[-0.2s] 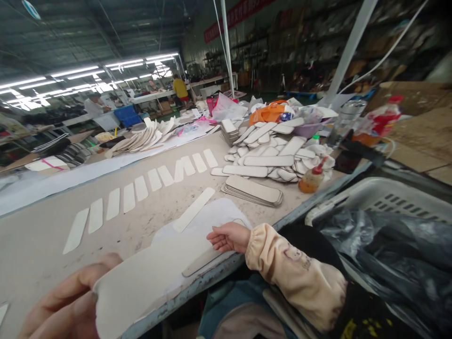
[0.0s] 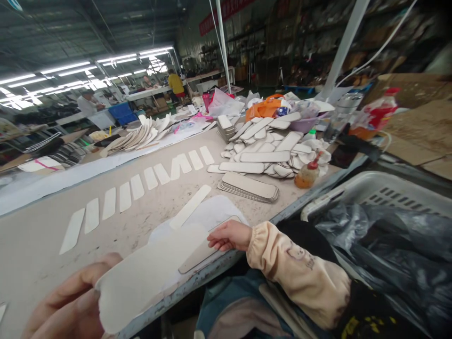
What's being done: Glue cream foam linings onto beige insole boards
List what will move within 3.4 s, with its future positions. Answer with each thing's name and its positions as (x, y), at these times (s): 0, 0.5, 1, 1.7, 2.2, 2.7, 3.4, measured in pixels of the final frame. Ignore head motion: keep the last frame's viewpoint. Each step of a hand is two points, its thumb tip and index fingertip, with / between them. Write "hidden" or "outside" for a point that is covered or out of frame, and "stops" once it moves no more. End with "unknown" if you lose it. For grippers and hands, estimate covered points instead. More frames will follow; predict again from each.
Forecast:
cream foam lining: (154, 271) (168, 271) (197, 255) (210, 241) stops
right hand: (211, 235)/(210, 240) (214, 234)/(214, 243) (234, 229)/(236, 234) (239, 223)/(242, 228) stops

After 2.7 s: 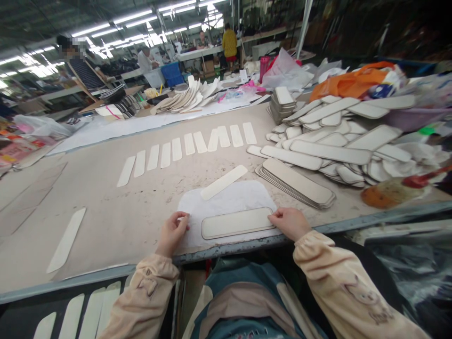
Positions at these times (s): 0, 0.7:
left hand: (192, 219)/(190, 214) (204, 240)/(210, 231)

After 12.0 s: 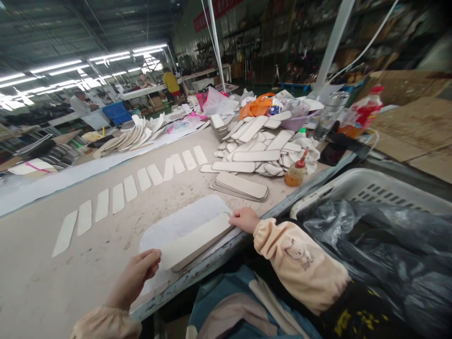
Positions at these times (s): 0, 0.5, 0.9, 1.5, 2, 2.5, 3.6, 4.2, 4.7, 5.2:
left hand: (162, 251)/(159, 262) (171, 252)/(169, 262) (170, 257)/(171, 260) (169, 262)/(171, 263) (159, 264)/(155, 255) (173, 279)/(179, 267) (173, 279)/(178, 268) (172, 278)/(178, 269) (174, 279)/(179, 270) (168, 280)/(172, 265)
right hand: (231, 222)/(233, 225) (232, 222)/(234, 226) (232, 223)/(235, 227) (232, 224)/(235, 227) (233, 224)/(235, 227) (232, 224)/(234, 226) (231, 224)/(234, 227) (229, 223)/(236, 226) (181, 287)/(179, 255) (218, 246)/(217, 223)

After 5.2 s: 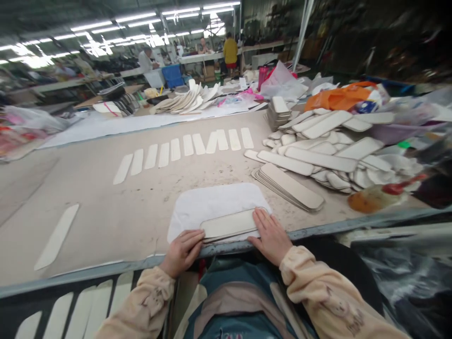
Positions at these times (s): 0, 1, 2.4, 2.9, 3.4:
cream foam lining: (231, 224) (238, 221) (231, 223) (279, 154) (283, 162)
beige insole board: (232, 228) (232, 228) (232, 225) (279, 157) (283, 164)
beige insole board: (292, 186) (292, 186) (292, 186) (292, 186) (282, 182)
left hand: (197, 245)/(203, 235) (224, 248)/(221, 224) (212, 247)/(209, 224) (211, 245)/(204, 220) (211, 245)/(206, 221)
right hand: (248, 236)/(252, 213) (218, 251)/(224, 220) (260, 212)/(262, 206) (303, 159)/(298, 168) (295, 201)/(300, 185)

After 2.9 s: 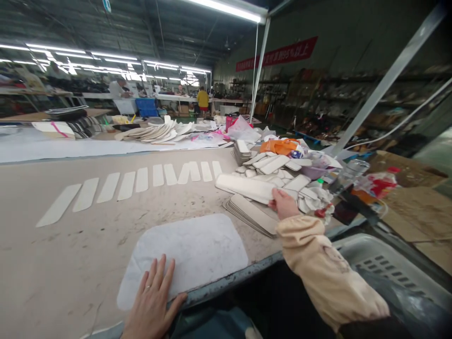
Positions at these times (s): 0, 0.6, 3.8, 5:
cream foam lining: hidden hidden (208, 271) (196, 263)
beige insole board: (254, 213) (250, 212) (197, 275) (197, 275)
right hand: (263, 193)/(261, 199) (262, 229)/(264, 214) (232, 255)/(233, 262) (229, 254)/(233, 260)

